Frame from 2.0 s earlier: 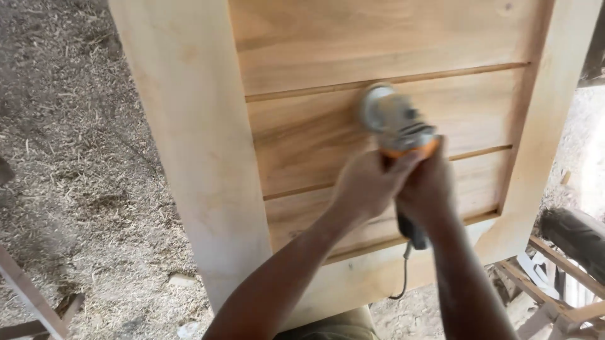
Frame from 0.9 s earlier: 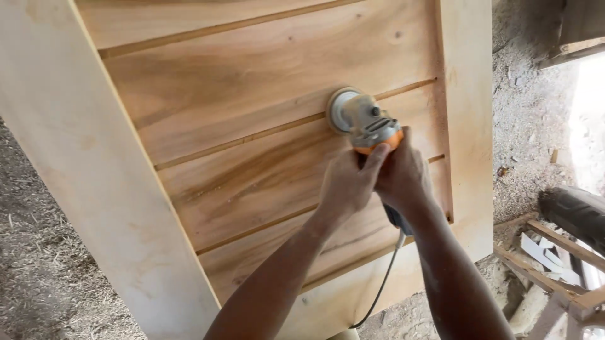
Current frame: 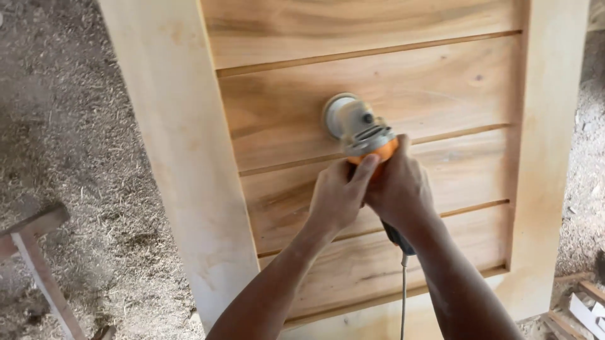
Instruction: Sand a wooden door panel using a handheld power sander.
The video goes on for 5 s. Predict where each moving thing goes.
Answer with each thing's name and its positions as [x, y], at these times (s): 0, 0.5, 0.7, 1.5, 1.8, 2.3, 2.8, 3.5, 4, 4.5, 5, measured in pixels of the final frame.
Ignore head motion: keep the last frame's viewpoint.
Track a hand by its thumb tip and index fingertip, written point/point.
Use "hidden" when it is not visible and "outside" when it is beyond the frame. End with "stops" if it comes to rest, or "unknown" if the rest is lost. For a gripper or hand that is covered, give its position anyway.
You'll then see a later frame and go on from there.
orange and grey corded power sander: [369, 144] [338, 179] [415, 166] [527, 151] [514, 134] [337, 150] [480, 117] [480, 100] [321, 111] [452, 87] [420, 77]
left hand: [376, 159]/[367, 181] [345, 195]/[355, 191] [421, 184]/[422, 191] [551, 161]/[517, 190] [537, 140]/[501, 171] [342, 163]/[346, 181] [497, 123]/[464, 159] [497, 102]/[461, 155] [323, 121]/[328, 151] [458, 90]/[449, 109] [431, 78]/[410, 110]
right hand: [359, 178]/[396, 144] [342, 209]/[362, 171] [408, 191]/[437, 166] [497, 177]/[544, 162] [475, 164]/[518, 143] [332, 179]/[362, 150] [458, 140]/[501, 120] [451, 130]/[496, 99] [317, 147]/[347, 116] [433, 123]/[479, 85] [397, 112]/[438, 79]

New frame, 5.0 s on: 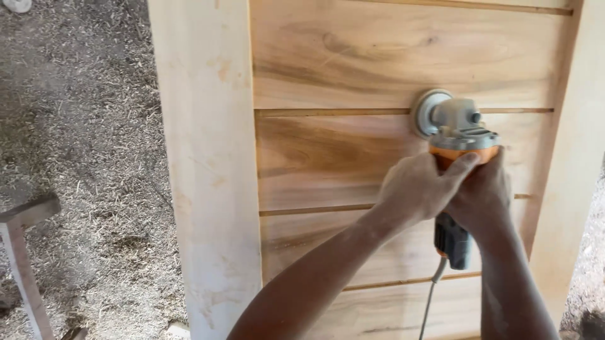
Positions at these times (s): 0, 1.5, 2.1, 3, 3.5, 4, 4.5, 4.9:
orange and grey corded power sander: [460, 147] [412, 121] [511, 133] [305, 105] [361, 59] [506, 66] [562, 68] [428, 85]
left hand: [477, 157]/[445, 176] [419, 132]/[411, 172] [526, 140]/[498, 165] [302, 116]/[315, 144] [364, 63]/[368, 106] [526, 65]/[494, 113] [593, 75]/[536, 115] [437, 89]/[423, 115]
right hand: [431, 174]/[476, 150] [397, 158]/[439, 129] [483, 160]/[528, 146] [306, 149]/[338, 110] [348, 106]/[391, 72] [468, 110]/[529, 79] [516, 96]/[576, 78] [399, 132]/[437, 90]

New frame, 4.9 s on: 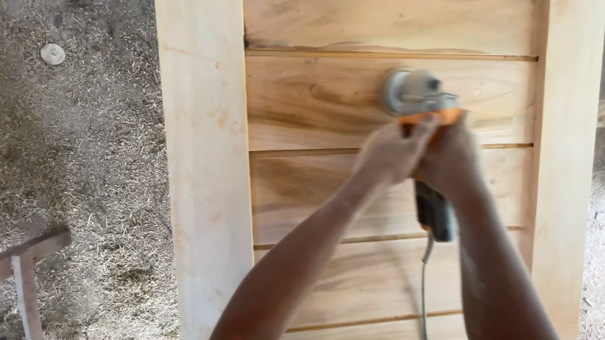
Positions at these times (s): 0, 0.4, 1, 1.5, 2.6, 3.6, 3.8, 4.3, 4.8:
orange and grey corded power sander: [427, 113] [316, 100] [541, 131] [433, 127] [361, 48] [493, 47] [541, 60] [473, 40] [328, 29]
left hand: [435, 115]/[424, 140] [318, 106]/[334, 136] [562, 131]/[520, 170] [443, 129]/[428, 151] [225, 66]/[171, 53] [228, 66]/[178, 51] [226, 66]/[175, 50] [217, 70]/[168, 59] [214, 71]/[170, 64]
right hand: [402, 156]/[436, 118] [316, 139]/[350, 108] [504, 162]/[555, 143] [405, 161]/[448, 131] [340, 69]/[368, 53] [464, 70]/[488, 70] [508, 81]/[539, 83] [445, 67]/[468, 61] [321, 57]/[356, 38]

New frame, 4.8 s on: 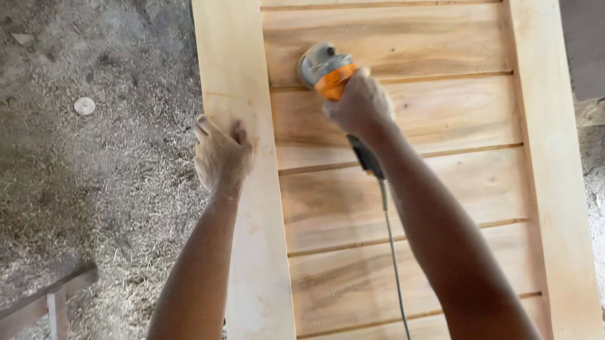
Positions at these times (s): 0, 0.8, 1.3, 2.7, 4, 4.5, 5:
orange and grey corded power sander: [334, 77] outside outside [397, 176] [551, 179] [476, 200] [564, 221]
left hand: [240, 121]/[202, 120] [302, 211]/[287, 176] outside [290, 5]/outside [275, 26]/[258, 6] [280, 9]/outside [282, 19]/outside
right hand: [330, 101]/[358, 82] outside outside [386, 187]/[415, 176] [529, 183]/[554, 185] [464, 208]/[491, 200] [537, 222]/[561, 228]

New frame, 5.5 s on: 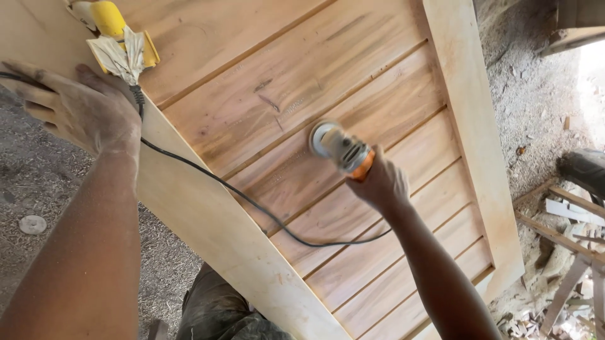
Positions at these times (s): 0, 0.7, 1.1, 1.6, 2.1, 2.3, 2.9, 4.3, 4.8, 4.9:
orange and grey corded power sander: [354, 159] [387, 134] [399, 122] [427, 105] [428, 117] [375, 142] [401, 122] [300, 162] [351, 130] [368, 119]
left hand: [85, 82]/[25, 74] [79, 78]/[25, 69] [79, 76]/[31, 68] [80, 79]/[35, 77] [91, 76]/[35, 74] [74, 75]/[13, 70] [80, 72]/[37, 71] [88, 80]/[16, 83] [91, 73]/[35, 76] [90, 71]/[37, 75]
right hand: [348, 175]/[369, 154] [377, 150]/[400, 130] [385, 137]/[409, 118] [411, 120]/[438, 102] [408, 129]/[433, 117] [364, 155]/[391, 132] [388, 135]/[411, 113] [300, 178]/[315, 154] [342, 148]/[364, 125] [356, 138]/[382, 116]

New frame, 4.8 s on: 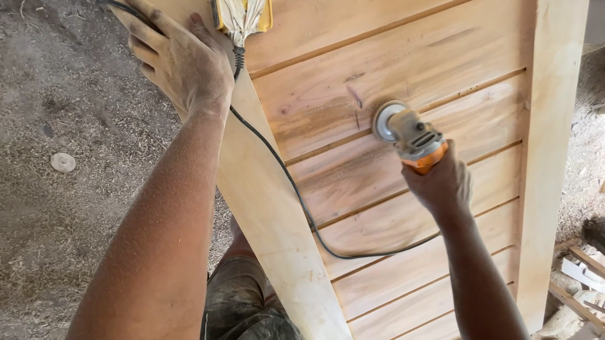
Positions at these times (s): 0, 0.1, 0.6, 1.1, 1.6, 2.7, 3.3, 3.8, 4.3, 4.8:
orange and grey corded power sander: [421, 149] [440, 143] [490, 120] [484, 114] [350, 135] [527, 51] [423, 115] [526, 92] [426, 127] [504, 96]
left hand: [193, 17]/[140, 3] [193, 15]/[142, 2] [199, 12]/outside [205, 16]/outside [200, 13]/outside [210, 17]/outside [202, 16]/outside [208, 5]/outside outside [217, 15]/outside
right hand: [405, 165]/[436, 148] [422, 159]/[455, 145] [467, 135]/[503, 119] [457, 127]/[486, 112] [350, 154]/[372, 131] [499, 69]/[531, 61] [412, 135]/[443, 111] [498, 109]/[534, 99] [416, 143]/[447, 125] [477, 111]/[513, 99]

